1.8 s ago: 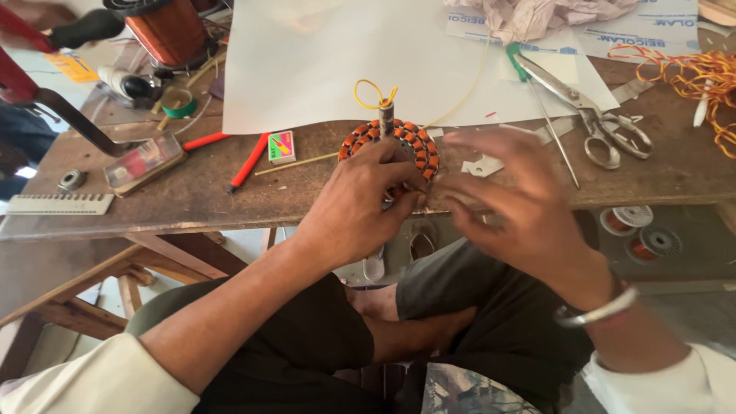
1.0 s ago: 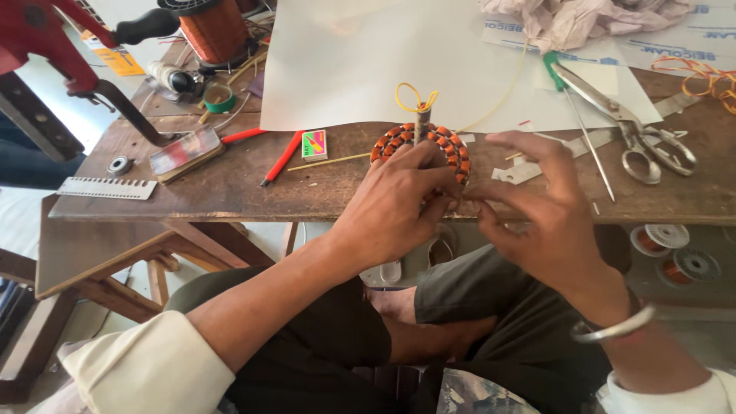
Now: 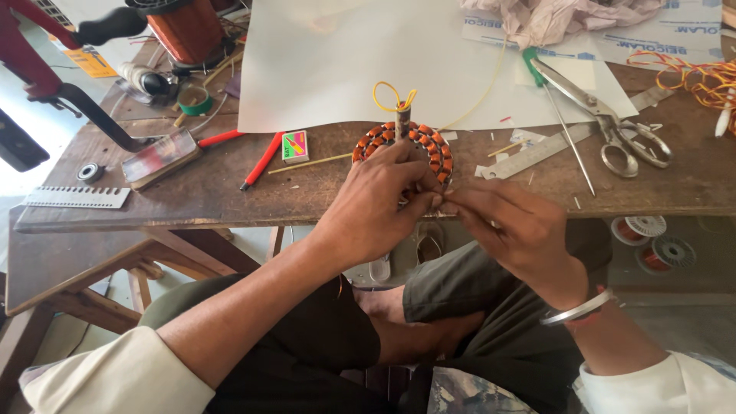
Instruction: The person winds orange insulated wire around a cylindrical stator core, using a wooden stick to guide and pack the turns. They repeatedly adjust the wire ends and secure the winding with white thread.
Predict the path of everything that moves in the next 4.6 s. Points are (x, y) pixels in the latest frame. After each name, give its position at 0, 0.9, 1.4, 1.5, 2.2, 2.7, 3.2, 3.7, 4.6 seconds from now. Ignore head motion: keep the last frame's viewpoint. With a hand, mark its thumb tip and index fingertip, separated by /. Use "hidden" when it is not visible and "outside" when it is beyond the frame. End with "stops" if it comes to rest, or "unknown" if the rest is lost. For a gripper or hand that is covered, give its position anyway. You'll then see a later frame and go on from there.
left hand: (427, 199)/(431, 191) (434, 192)/(427, 192) (425, 177)/(426, 178) (417, 186)/(427, 183) (440, 186)/(436, 172) (429, 211)/(436, 199) stops
right hand: (455, 205)/(452, 191) (452, 203)/(452, 184) (442, 197)/(453, 189) (439, 198)/(452, 191) (446, 214)/(450, 203) (456, 210)/(449, 210) (463, 198)/(462, 189) (457, 203)/(456, 191) (446, 224)/(447, 213)

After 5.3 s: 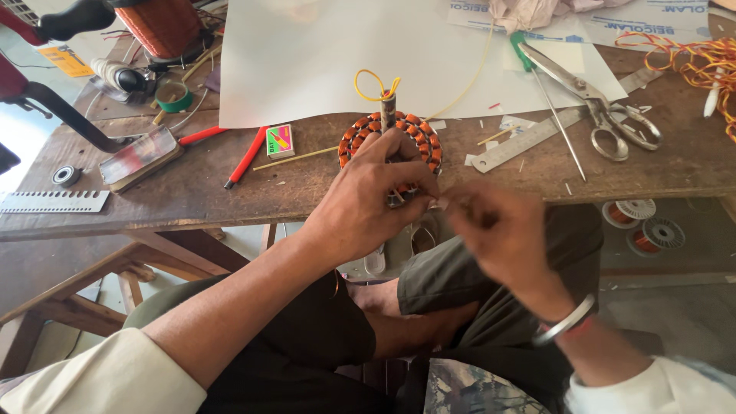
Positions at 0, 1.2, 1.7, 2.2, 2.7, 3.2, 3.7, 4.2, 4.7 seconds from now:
right hand: (446, 203)/(444, 192) (454, 201)/(451, 193) (447, 204)/(446, 194) (439, 224)/(437, 208) (438, 226)/(440, 213) (439, 234)/(440, 219) (443, 226)/(439, 207) (439, 230)/(444, 227) (441, 222)/(441, 209)

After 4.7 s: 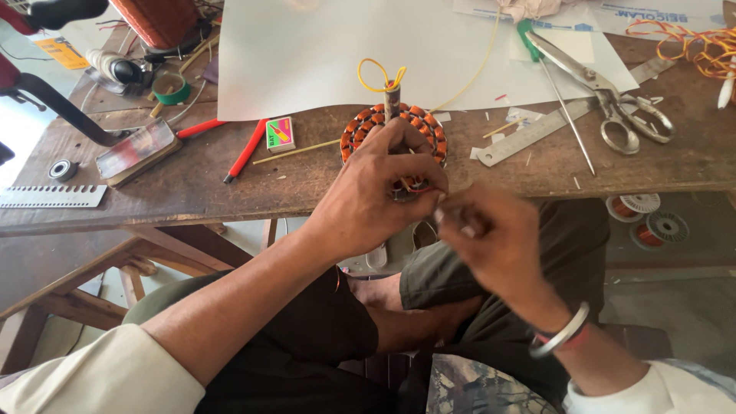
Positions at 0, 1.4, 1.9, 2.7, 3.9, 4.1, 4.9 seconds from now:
right hand: (445, 217)/(444, 203) (469, 181)/(471, 178) (449, 206)/(456, 195) (449, 223)/(451, 211) (442, 225)/(450, 210) (445, 220)/(448, 210) (455, 210)/(459, 199)

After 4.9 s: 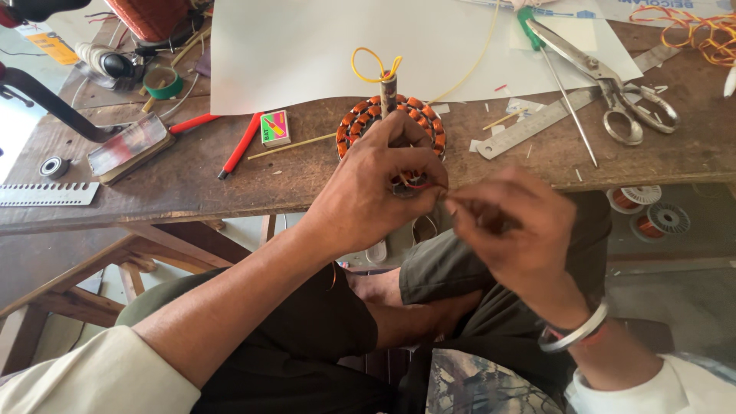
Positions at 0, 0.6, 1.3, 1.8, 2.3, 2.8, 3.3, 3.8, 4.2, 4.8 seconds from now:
large metal scissors: (608, 80) (608, 80) (608, 80) (619, 85) (577, 239) (479, 215) (602, 128) (620, 92) stops
left hand: (432, 197)/(438, 182) (432, 198)/(440, 184) (431, 181)/(435, 166) (425, 177)/(430, 162) (429, 169)/(429, 159) (427, 173)/(422, 166) (412, 178)/(417, 159) (407, 133)/(416, 127) (406, 136)/(418, 128) (407, 139)/(416, 131)
right hand: (454, 204)/(458, 193) (457, 192)/(458, 183) (597, 107)/(613, 81) (611, 115)/(604, 64) (540, 250)/(570, 176) (463, 274)/(485, 201) (582, 180)/(610, 130) (631, 120)/(628, 88) (429, 173)/(414, 161) (424, 175)/(418, 164)

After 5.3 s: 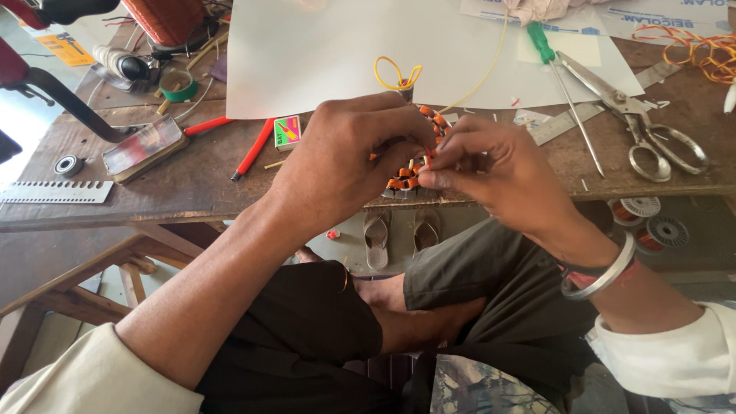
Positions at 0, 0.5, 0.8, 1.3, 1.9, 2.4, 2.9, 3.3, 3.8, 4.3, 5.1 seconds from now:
left hand: (420, 145)/(428, 138) (416, 148)/(423, 144) (428, 188)/(448, 173) (404, 149)/(412, 131) (396, 134)/(387, 127) (391, 125)/(385, 115) (397, 128)/(394, 119) (396, 131)/(397, 121) (393, 130)/(395, 118) (398, 82)/(395, 77) (401, 75)/(389, 61)
right hand: (427, 183)/(429, 173) (442, 161)/(432, 156) (431, 147)/(431, 154) (438, 156)/(426, 157) (427, 153)/(424, 156) (419, 158)/(423, 150) (430, 176)/(418, 141) (433, 175)/(428, 155) (424, 171)/(422, 148) (426, 156)/(423, 111) (428, 151)/(423, 116)

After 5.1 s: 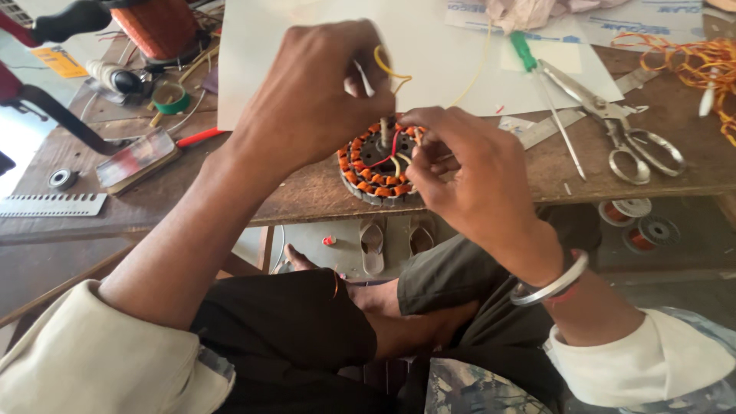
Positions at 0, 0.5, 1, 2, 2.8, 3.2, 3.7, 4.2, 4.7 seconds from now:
left hand: (388, 86)/(376, 72) (388, 70)/(369, 65) (385, 78)/(370, 72) (381, 83)/(371, 74) (376, 70)/(365, 59) (378, 70)/(379, 59) (370, 66)/(363, 65) (369, 70)/(364, 64) (361, 67)/(357, 61)
right hand: (416, 158)/(410, 125) (409, 152)/(419, 142) (406, 156)/(411, 147) (415, 156)/(419, 145) (405, 162)/(415, 153) (401, 162)/(410, 154) (411, 164)/(410, 149) (398, 162)/(417, 159) (402, 166)/(406, 155)

